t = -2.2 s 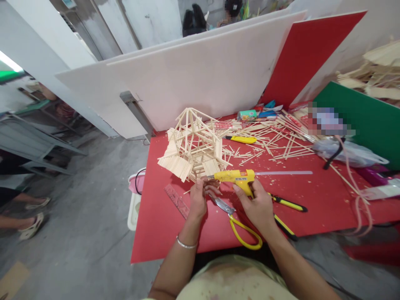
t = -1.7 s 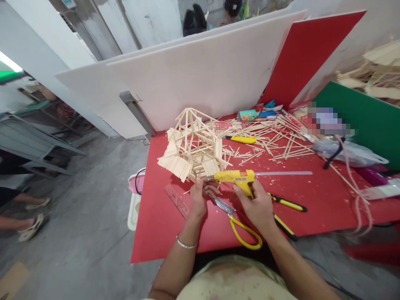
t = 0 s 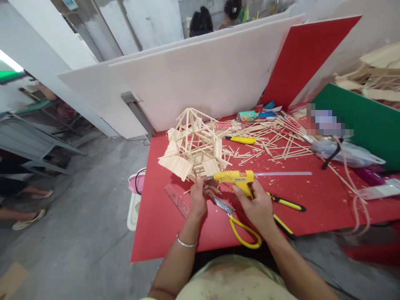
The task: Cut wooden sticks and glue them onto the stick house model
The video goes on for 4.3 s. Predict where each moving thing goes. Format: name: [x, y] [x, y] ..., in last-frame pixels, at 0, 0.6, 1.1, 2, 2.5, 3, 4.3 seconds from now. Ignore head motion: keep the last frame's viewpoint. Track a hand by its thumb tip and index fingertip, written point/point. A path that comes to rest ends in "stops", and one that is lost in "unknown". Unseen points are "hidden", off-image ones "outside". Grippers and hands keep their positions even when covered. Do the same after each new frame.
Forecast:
yellow hot glue gun: [238, 178] [238, 179] [270, 188] [272, 170] [276, 172] stops
long wooden stick: hidden hidden [220, 179] [220, 179] [220, 179] [229, 174] [211, 222]
left hand: [200, 177]/[213, 180] [199, 177]/[212, 178] [200, 179]/[215, 181] [189, 179]/[206, 181] [182, 181]/[198, 188] [185, 181]/[198, 188] [211, 214]/[215, 214]
right hand: [235, 187]/[240, 184] [238, 189]/[243, 188] [271, 201]/[278, 200] [274, 172]/[279, 175] [222, 189]/[220, 186] [227, 192]/[226, 192] [227, 249]/[216, 241]

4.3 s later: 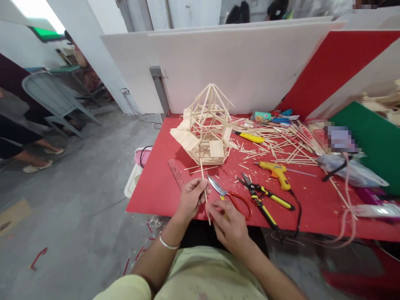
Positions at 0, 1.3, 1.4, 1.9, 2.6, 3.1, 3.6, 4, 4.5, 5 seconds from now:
long wooden stick: [205, 192] [227, 165] [229, 163] [228, 160] stops
short wooden stick: hidden [191, 167] [190, 167] [203, 164] [205, 153] [209, 151] stops
left hand: [207, 180]/[210, 184] [184, 171]/[186, 172] [184, 173]/[185, 174] [203, 168]/[203, 169] [207, 152]/[206, 157] [209, 150]/[208, 153] stops

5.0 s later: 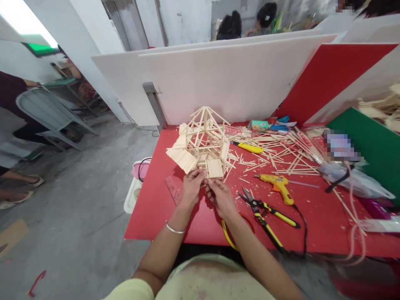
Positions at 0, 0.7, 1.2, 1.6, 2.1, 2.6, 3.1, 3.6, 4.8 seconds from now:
black and yellow snips: [259, 208] [259, 208] [259, 208] [259, 208] [259, 208] [259, 208] [275, 213] [272, 216] [268, 216]
short wooden stick: [206, 172] [207, 172] [206, 177] [206, 199] [221, 209] [227, 202] [233, 198] [243, 189] [249, 203]
left hand: [209, 171]/[207, 173] [210, 171]/[207, 174] [207, 174]/[205, 178] [212, 205]/[212, 202] [222, 212]/[226, 214] [228, 202]/[230, 206] [237, 198]/[234, 201] [247, 192]/[245, 195] [255, 203]/[256, 212]
right hand: [209, 180]/[207, 184] [209, 180]/[207, 184] [209, 183]/[207, 188] [218, 208]/[218, 213] [225, 211]/[227, 215] [252, 225]/[253, 202] [285, 224]/[277, 213] [278, 240]/[262, 212] [273, 234]/[264, 208]

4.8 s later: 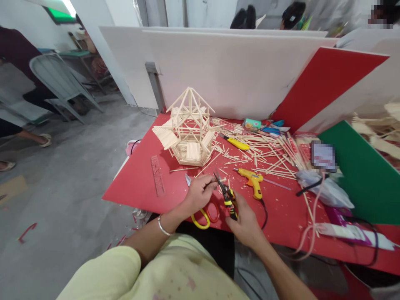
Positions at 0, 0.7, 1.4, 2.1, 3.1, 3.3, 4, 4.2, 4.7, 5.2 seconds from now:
black and yellow snips: [229, 199] [226, 201] [220, 199] [222, 201] [224, 207] [230, 206] [227, 195] stops
scissors with yellow and red handles: [202, 212] [202, 212] [202, 212] [202, 212] [202, 212] [202, 212] [198, 202] [200, 203] [212, 206] [210, 202]
short wooden stick: [212, 183] [211, 186] [204, 184] [205, 184] [205, 179] [202, 177] [189, 171] [184, 171] [178, 170] [187, 175]
left hand: [217, 184]/[216, 192] [217, 187]/[213, 193] [208, 183]/[209, 191] [211, 184]/[208, 191] [208, 178]/[204, 186] [204, 176]/[202, 183] [192, 171]/[193, 173] [186, 171]/[188, 173] [179, 170]/[182, 171] [191, 175]/[193, 176]
right hand: [229, 215]/[228, 192] [230, 217]/[226, 193] [222, 216]/[219, 193] [223, 216]/[221, 194] [222, 225]/[216, 211] [225, 226]/[217, 212] [201, 207]/[200, 194] [203, 208]/[201, 192] [211, 208]/[209, 194] [201, 200]/[205, 186]

